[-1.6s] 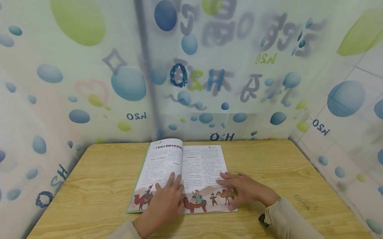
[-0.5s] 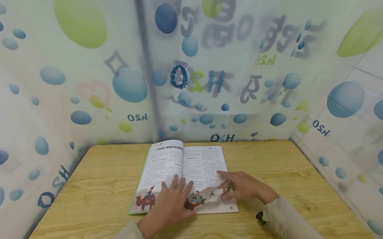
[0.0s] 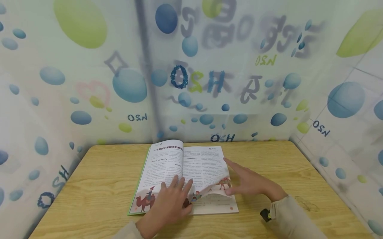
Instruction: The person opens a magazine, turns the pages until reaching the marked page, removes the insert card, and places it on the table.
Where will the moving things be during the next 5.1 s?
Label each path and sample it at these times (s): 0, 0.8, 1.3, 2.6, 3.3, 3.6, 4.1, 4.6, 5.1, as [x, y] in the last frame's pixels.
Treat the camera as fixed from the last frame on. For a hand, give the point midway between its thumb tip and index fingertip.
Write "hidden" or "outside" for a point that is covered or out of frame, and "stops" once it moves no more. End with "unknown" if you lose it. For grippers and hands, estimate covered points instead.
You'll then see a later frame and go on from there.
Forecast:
left hand: [189, 194] [191, 182] [186, 191] [180, 191] [180, 192] [180, 192] [181, 191] [193, 196] [193, 196]
right hand: [221, 173] [220, 190] [221, 194] [221, 195] [221, 195] [220, 194] [218, 193] [217, 191] [216, 187]

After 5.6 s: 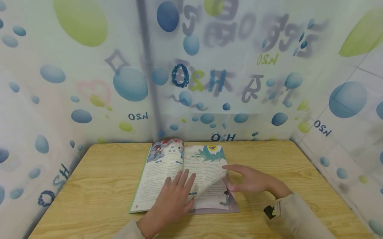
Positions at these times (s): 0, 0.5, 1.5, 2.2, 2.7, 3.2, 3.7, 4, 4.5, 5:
left hand: [192, 187] [194, 182] [186, 192] [181, 195] [181, 193] [181, 193] [180, 193] [185, 193] [192, 201] [191, 198]
right hand: [223, 176] [225, 178] [220, 196] [220, 196] [220, 196] [220, 196] [219, 195] [218, 194] [217, 191] [218, 189]

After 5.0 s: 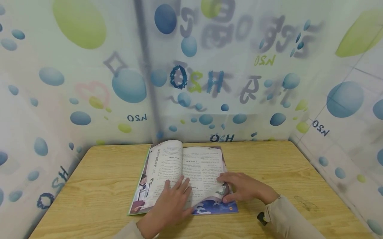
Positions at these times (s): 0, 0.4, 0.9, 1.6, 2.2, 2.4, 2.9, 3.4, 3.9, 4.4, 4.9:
left hand: [190, 199] [198, 193] [199, 198] [184, 198] [181, 193] [182, 192] [181, 191] [180, 191] [182, 189] [196, 197] [195, 198]
right hand: [217, 190] [219, 182] [227, 172] [220, 196] stops

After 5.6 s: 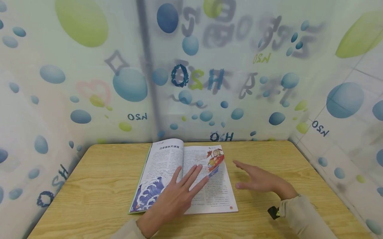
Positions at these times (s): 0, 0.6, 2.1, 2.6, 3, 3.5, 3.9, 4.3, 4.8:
left hand: [197, 190] [190, 188] [181, 186] [181, 186] [190, 188] [195, 194] [196, 187] [197, 188] [189, 191]
right hand: [231, 172] [220, 191] [220, 195] [219, 194] [216, 191] [215, 184] [220, 174] [218, 182] unknown

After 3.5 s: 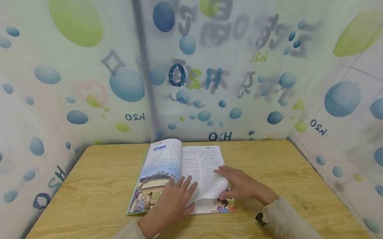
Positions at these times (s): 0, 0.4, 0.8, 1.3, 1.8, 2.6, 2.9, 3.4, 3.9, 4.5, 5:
left hand: [193, 194] [194, 188] [195, 188] [188, 192] [182, 193] [178, 190] stops
right hand: [213, 184] [218, 174] [216, 182] unknown

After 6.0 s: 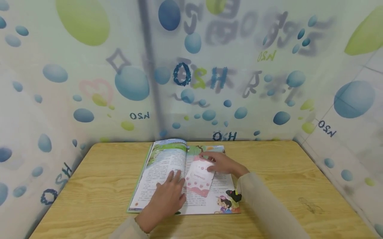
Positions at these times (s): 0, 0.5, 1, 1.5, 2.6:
pink and white card: [200, 176] [204, 177] [229, 171] [253, 179] [253, 181]
right hand: [200, 163] [209, 161] [233, 156] [252, 161] [249, 165]

